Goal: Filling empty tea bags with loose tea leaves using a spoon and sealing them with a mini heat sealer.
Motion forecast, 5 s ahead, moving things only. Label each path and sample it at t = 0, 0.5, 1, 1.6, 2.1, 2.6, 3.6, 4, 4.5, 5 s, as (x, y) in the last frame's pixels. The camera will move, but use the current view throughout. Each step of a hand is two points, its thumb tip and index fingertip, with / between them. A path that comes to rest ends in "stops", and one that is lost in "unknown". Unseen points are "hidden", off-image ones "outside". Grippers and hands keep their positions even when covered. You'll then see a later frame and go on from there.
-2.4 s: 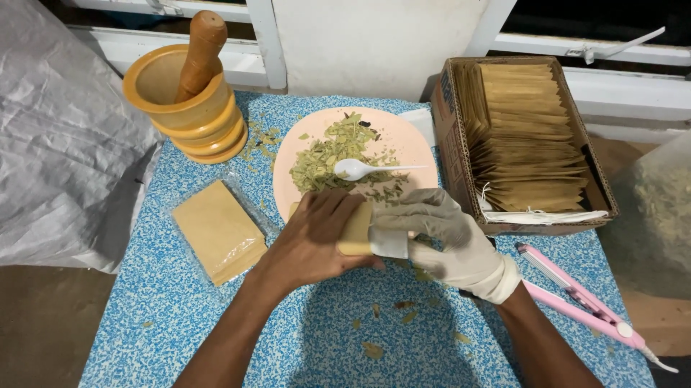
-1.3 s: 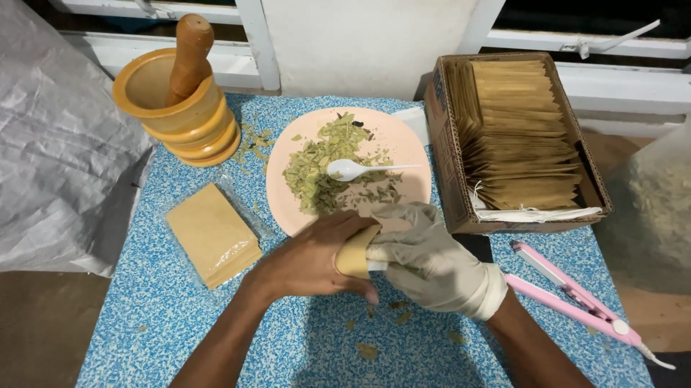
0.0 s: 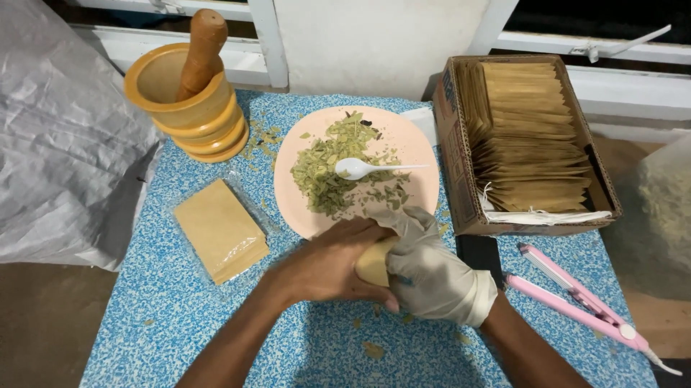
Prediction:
brown kraft paper pouch: (371, 263) (369, 263) (365, 255) (357, 235) (360, 227) (371, 215) (383, 238) stops
left hand: (403, 319)/(402, 239) (404, 315)/(400, 235) (400, 307)/(397, 227) (389, 276)/(374, 204) (393, 262)/(369, 190) (393, 252)/(371, 185) (380, 216)/(378, 214) (382, 216)/(384, 217) (380, 213)/(354, 246) (383, 207)/(374, 236)
right hand: (389, 275)/(387, 275) (390, 281)/(386, 272) (378, 277)/(374, 261) (406, 237)/(386, 226) (362, 238)/(357, 229) (371, 237)/(373, 232) (383, 226)/(385, 210) (383, 221)/(385, 217) (392, 222)/(389, 214) (387, 222)/(388, 210)

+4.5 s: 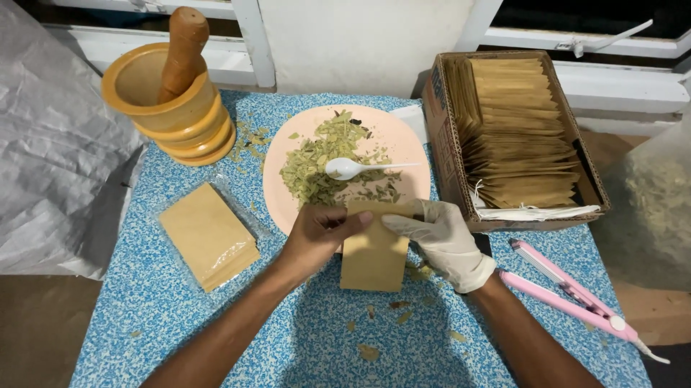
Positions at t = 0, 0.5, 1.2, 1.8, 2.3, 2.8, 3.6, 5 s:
brown kraft paper pouch: (376, 248) (376, 245) (380, 240) (372, 231) (373, 227) (375, 227) (370, 229) (368, 249)
pink mini heat sealer: (568, 295) (568, 295) (568, 295) (568, 295) (568, 295) (559, 287) (519, 269) (402, 214)
left hand: (372, 215)/(347, 249) (375, 208)/(367, 238) (368, 212)/(364, 222) (363, 207)/(361, 208) (356, 207)/(357, 202) (358, 206)/(357, 204) (355, 208)/(355, 206) (366, 225)/(367, 216)
right hand: (385, 223)/(382, 215) (381, 223)/(381, 211) (383, 213)/(383, 206) (383, 208)/(382, 202) (500, 288)/(503, 267) (525, 303)/(556, 249) (500, 282)/(509, 242) (377, 249)/(387, 203)

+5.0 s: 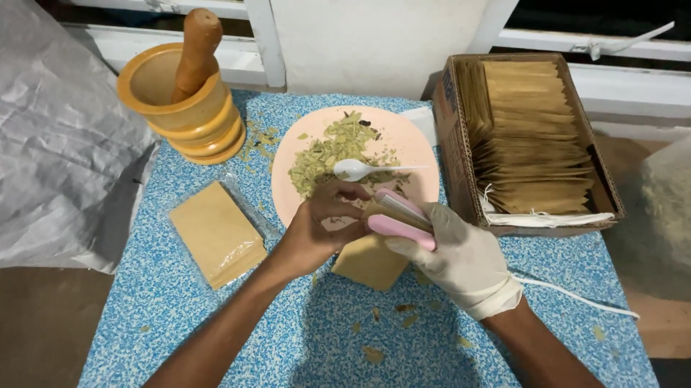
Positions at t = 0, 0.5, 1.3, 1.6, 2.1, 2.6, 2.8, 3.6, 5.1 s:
pink mini heat sealer: (408, 223) (415, 227) (422, 229) (422, 228) (423, 227) (425, 230) (440, 231) (449, 216) (442, 223)
right hand: (383, 252)/(394, 206) (393, 242)/(400, 214) (386, 247)/(417, 240) (389, 245)/(415, 242) (393, 242)/(419, 239) (397, 244)/(428, 244) (394, 239)/(428, 245) (394, 238)/(434, 245) (392, 241)/(429, 241)

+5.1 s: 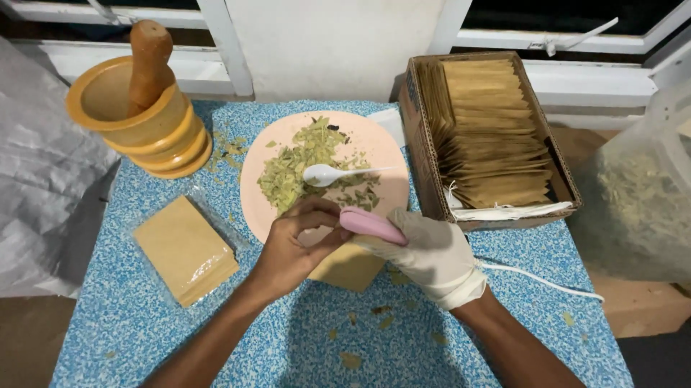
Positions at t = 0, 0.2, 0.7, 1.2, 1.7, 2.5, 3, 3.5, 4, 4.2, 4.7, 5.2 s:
brown kraft paper pouch: (350, 260) (350, 261) (351, 262) (350, 264) (361, 250) (371, 231) (372, 226) (374, 222) (376, 227) (377, 227) (373, 227) (370, 234)
pink mini heat sealer: (377, 227) (379, 228) (378, 229) (378, 229) (389, 218) (409, 205) (414, 203) (418, 197) (419, 198) (420, 199) (414, 200) (411, 206)
left hand: (350, 230)/(347, 230) (348, 233)/(346, 231) (349, 232)/(347, 232) (351, 234)/(347, 233) (350, 231)/(344, 234) (344, 228)/(339, 231) (339, 224)/(335, 229) (339, 228)/(332, 231) (344, 234)/(331, 234) (343, 234)/(330, 233) (339, 227)/(335, 226) (340, 228)/(337, 227)
right hand: (362, 246)/(399, 243) (365, 255)/(401, 252) (364, 253)/(400, 250) (363, 245)/(399, 249) (363, 234)/(394, 239) (385, 217)/(410, 225) (396, 211)/(421, 221) (399, 206)/(425, 221) (400, 207)/(424, 217) (402, 206)/(425, 215) (399, 210)/(421, 220) (394, 215)/(420, 225)

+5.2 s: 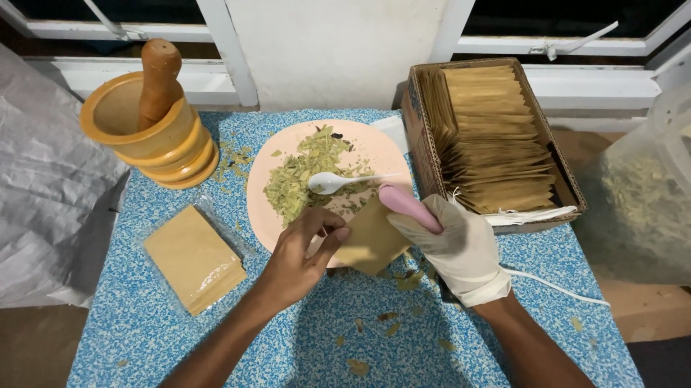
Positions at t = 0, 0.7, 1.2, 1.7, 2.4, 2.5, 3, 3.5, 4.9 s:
brown kraft paper pouch: (374, 238) (366, 247) (363, 248) (363, 249) (362, 253) (362, 252) (361, 252) (361, 250) (374, 230)
pink mini heat sealer: (413, 210) (402, 216) (396, 219) (395, 220) (394, 221) (394, 220) (395, 218) (395, 218) (416, 202)
left hand: (344, 233)/(341, 232) (341, 230)/(340, 233) (345, 231)/(345, 230) (345, 231)/(343, 234) (345, 230)/(344, 235) (344, 230)/(344, 235) (343, 231)/(344, 234) (343, 229)/(344, 233) (325, 233)/(329, 235)
right hand: (397, 219)/(423, 228) (387, 224)/(413, 236) (382, 229)/(410, 242) (376, 233)/(404, 245) (382, 231)/(407, 243) (382, 231)/(408, 243) (383, 228)/(409, 237) (383, 226)/(410, 235) (408, 219)/(426, 226)

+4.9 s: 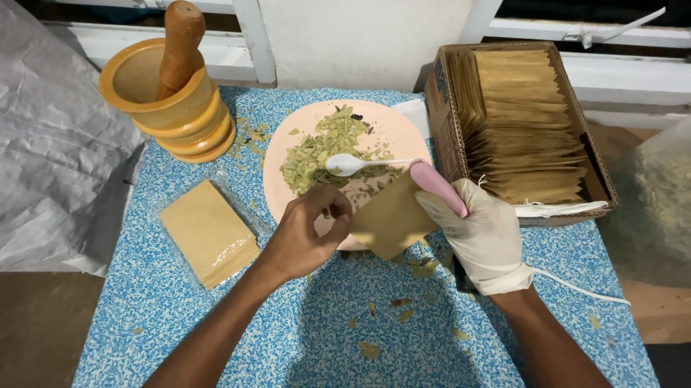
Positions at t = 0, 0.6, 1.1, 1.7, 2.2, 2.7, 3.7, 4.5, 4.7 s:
left hand: (345, 216)/(349, 219) (345, 220)/(347, 219) (346, 220)/(346, 218) (343, 218)/(347, 217) (345, 215)/(348, 213) (354, 214)/(351, 219) (359, 212)/(356, 216) (358, 209)/(355, 214) (357, 206)/(353, 211)

